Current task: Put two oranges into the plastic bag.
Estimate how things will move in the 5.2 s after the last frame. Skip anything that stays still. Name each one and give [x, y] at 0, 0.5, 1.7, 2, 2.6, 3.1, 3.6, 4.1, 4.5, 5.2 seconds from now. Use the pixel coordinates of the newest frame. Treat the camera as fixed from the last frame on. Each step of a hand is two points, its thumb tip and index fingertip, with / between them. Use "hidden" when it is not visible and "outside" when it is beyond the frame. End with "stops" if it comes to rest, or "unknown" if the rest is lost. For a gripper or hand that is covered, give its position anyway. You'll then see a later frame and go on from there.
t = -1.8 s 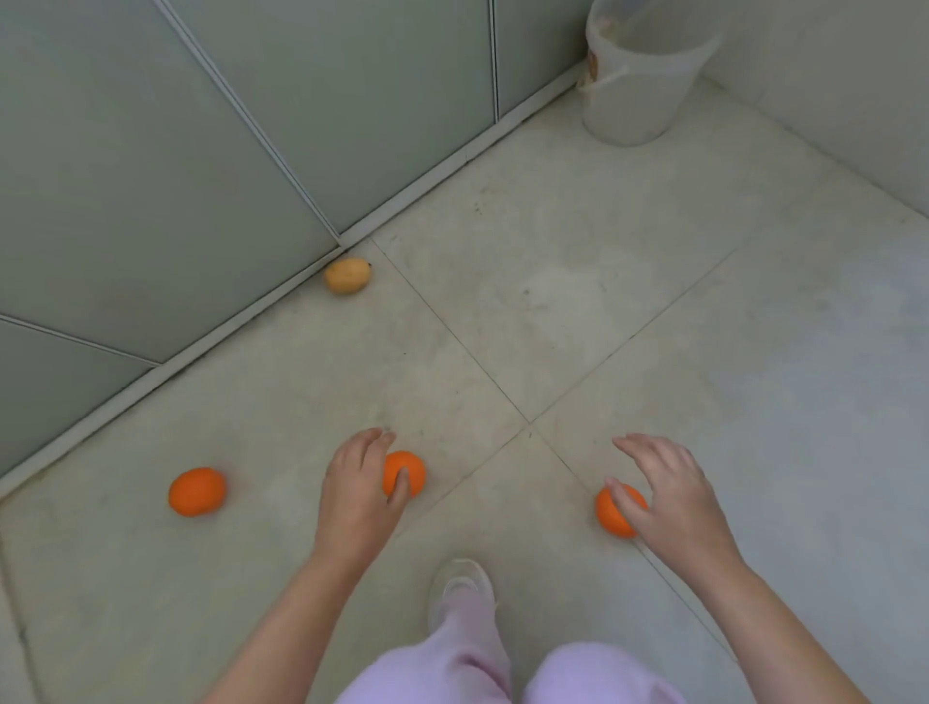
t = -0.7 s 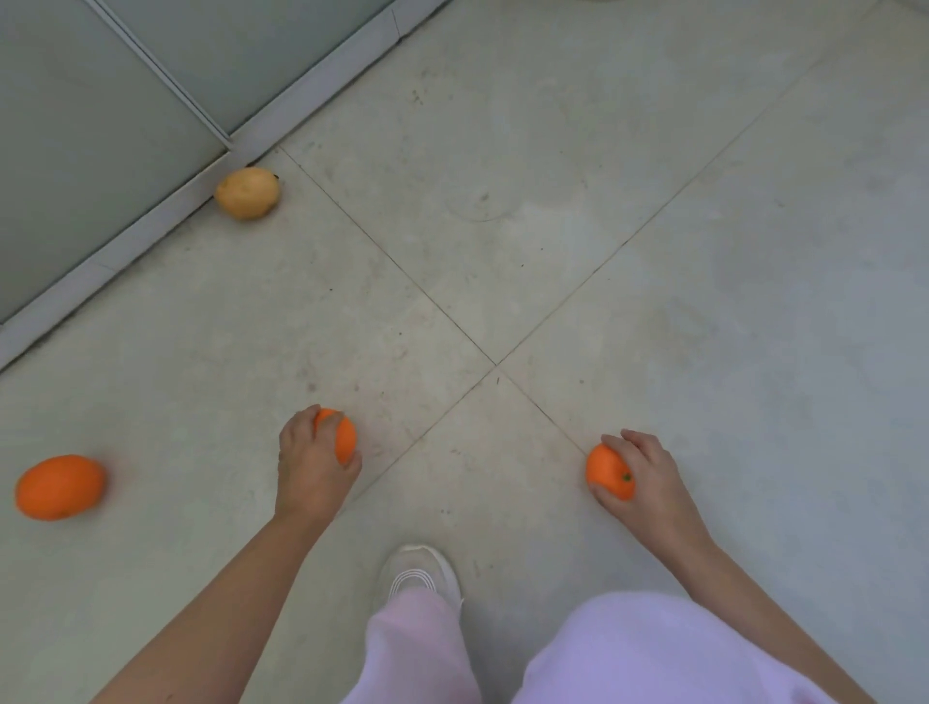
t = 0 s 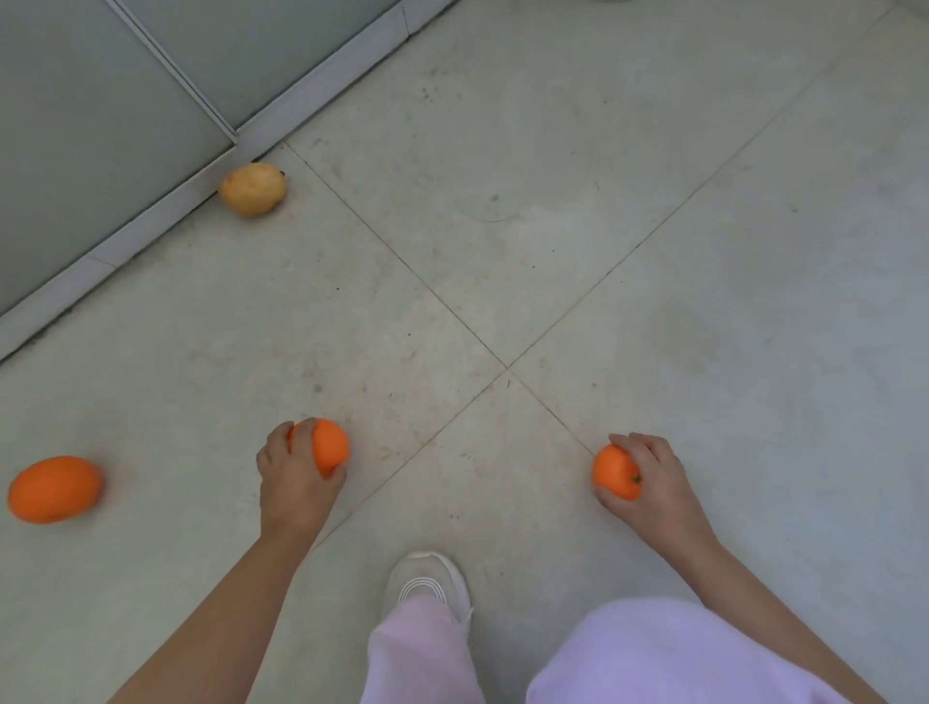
round orange: [322, 446] [366, 442] hidden hidden hidden hidden hidden hidden hidden hidden
orange with green stem spot: [618, 472] [595, 443] hidden hidden hidden hidden hidden hidden hidden hidden
left hand: [340, 468]/[309, 423] [390, 456]/[347, 414] unknown
right hand: [596, 492]/[608, 440] [570, 462]/[578, 405] unknown

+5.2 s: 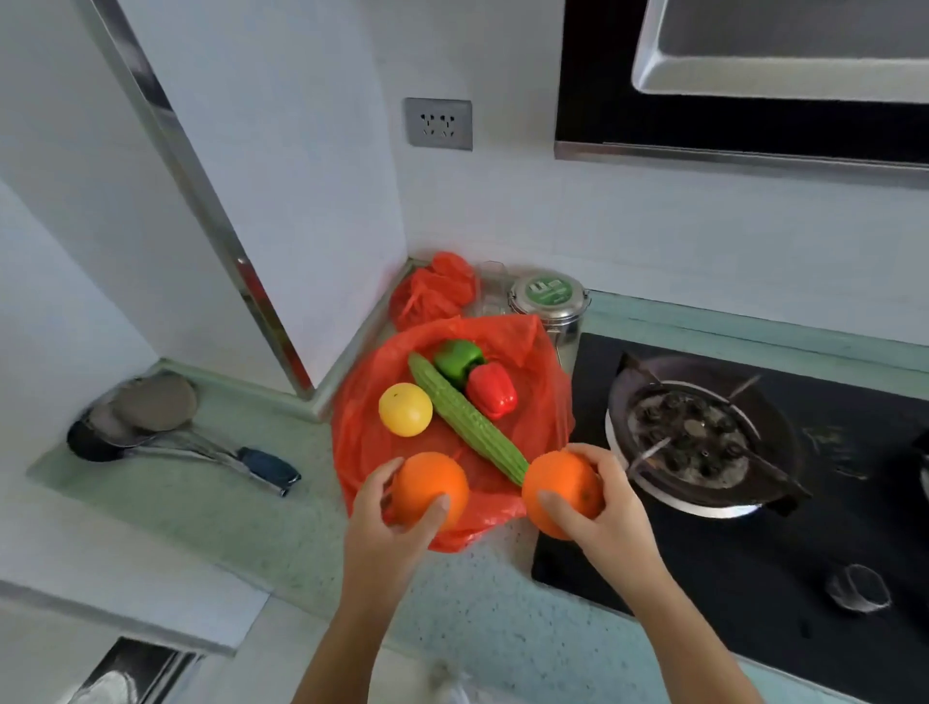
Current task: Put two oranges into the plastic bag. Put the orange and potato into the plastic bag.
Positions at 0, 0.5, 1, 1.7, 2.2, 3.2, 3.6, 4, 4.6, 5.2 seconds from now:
round orange: [430, 492] [428, 451] [444, 454] [445, 454] [440, 442] [440, 442] [440, 442] hidden hidden hidden
orange with green stem spot: [562, 492] [524, 431] [526, 420] [523, 421] [528, 427] [528, 427] [528, 427] hidden hidden hidden
left hand: [450, 497]/[408, 455] [439, 452]/[420, 414] [451, 458]/[440, 414] [456, 457]/[440, 413] [480, 448]/[478, 417] outside outside unknown
right hand: [536, 495]/[563, 445] [499, 428]/[525, 394] [502, 415]/[529, 385] [499, 421]/[526, 387] [541, 438]/[560, 410] outside unknown

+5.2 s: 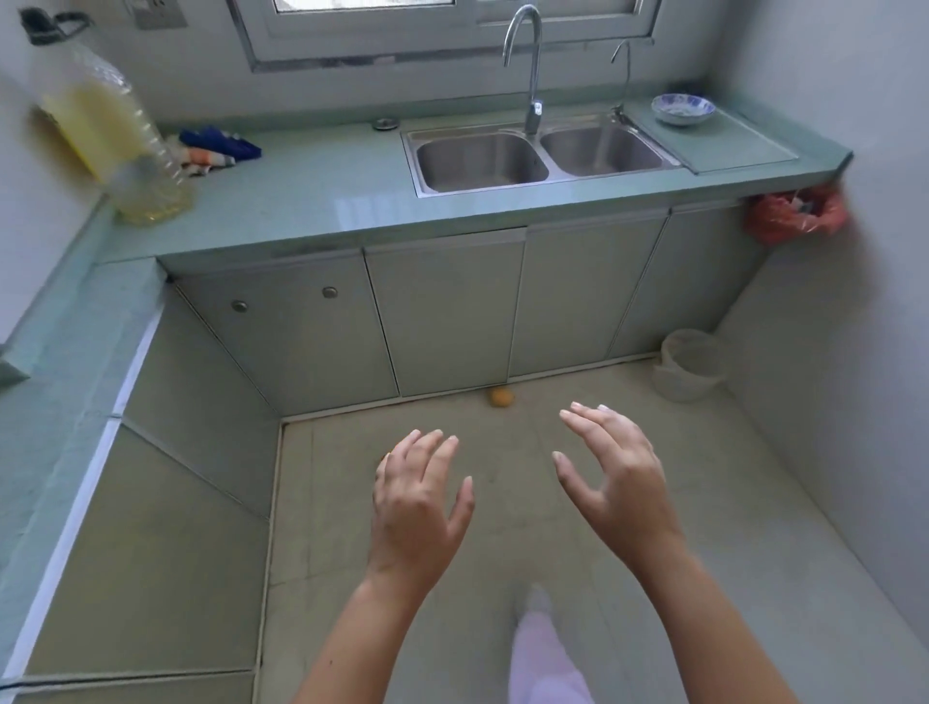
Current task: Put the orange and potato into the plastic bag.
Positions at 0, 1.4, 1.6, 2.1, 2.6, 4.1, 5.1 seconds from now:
yellow-brown potato: [501, 396] [501, 396] hidden hidden hidden [488, 402] [426, 413]
left hand: [463, 475]/[450, 440] [394, 265]/[378, 267] [403, 282]/[386, 285] [421, 355]/[407, 361] [407, 405]/[396, 410] [447, 421]/[438, 423] [400, 460]/[380, 457]
right hand: [560, 450]/[562, 415] [432, 240]/[423, 230] [436, 259]/[423, 250] [447, 326]/[440, 324] [441, 376]/[435, 373] [487, 412]/[481, 401] [427, 423]/[415, 415]

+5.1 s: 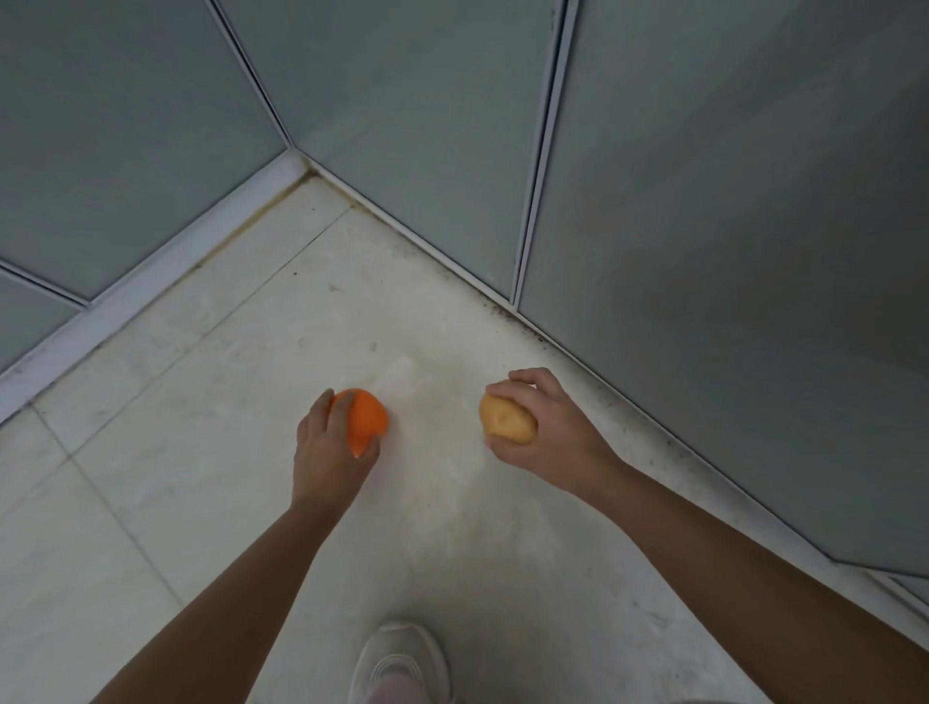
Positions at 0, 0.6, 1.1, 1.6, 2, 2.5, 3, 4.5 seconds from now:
slightly oval orange: [359, 421] [381, 435] [249, 325] hidden hidden hidden hidden hidden
yellow-brown potato: [509, 417] [509, 430] [489, 302] hidden hidden hidden hidden hidden
left hand: [374, 440]/[345, 392] [408, 452]/[358, 402] [318, 357]/[205, 266] unknown
right hand: [486, 439]/[484, 389] [486, 458]/[481, 403] [440, 353]/[451, 229] unknown

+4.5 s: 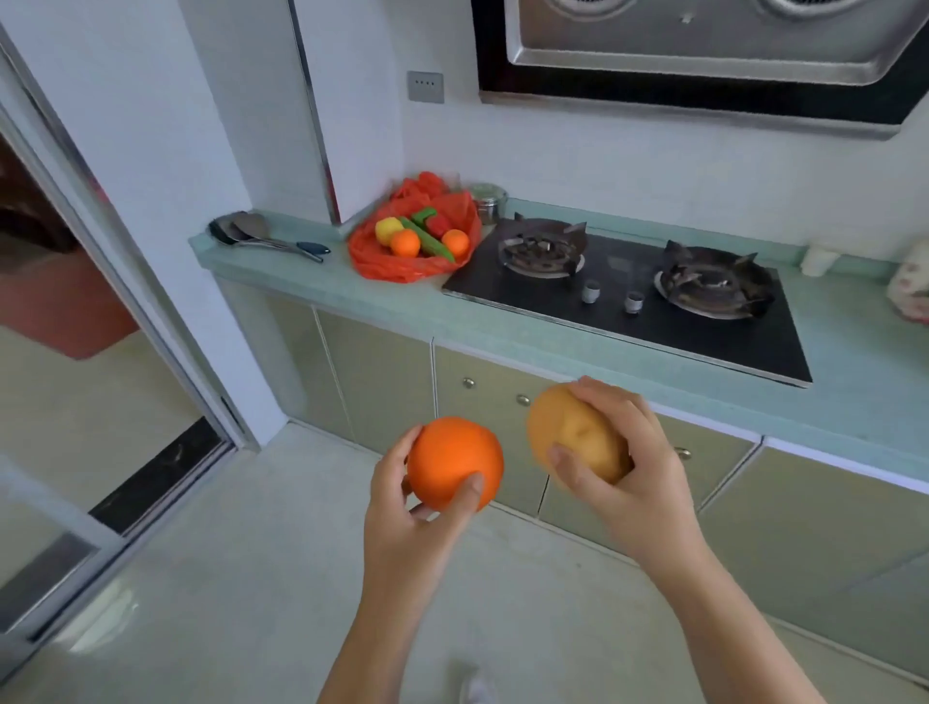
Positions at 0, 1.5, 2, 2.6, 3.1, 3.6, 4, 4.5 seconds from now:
slightly oval orange: [454, 464] [292, 225] [359, 224] [374, 233] [378, 230] stops
yellow-brown potato: [578, 434] [339, 211] [398, 208] [415, 219] [431, 208] [420, 211] stops
left hand: [476, 488]/[432, 427] [300, 227]/[287, 209] [367, 227]/[358, 211] [381, 238]/[375, 221] [386, 236]/[379, 217] [388, 228]/[383, 219] stops
right hand: [554, 459]/[562, 393] [326, 216]/[341, 197] [389, 212]/[399, 196] [403, 222]/[417, 210] [421, 212]/[434, 198] [407, 217]/[422, 202] stops

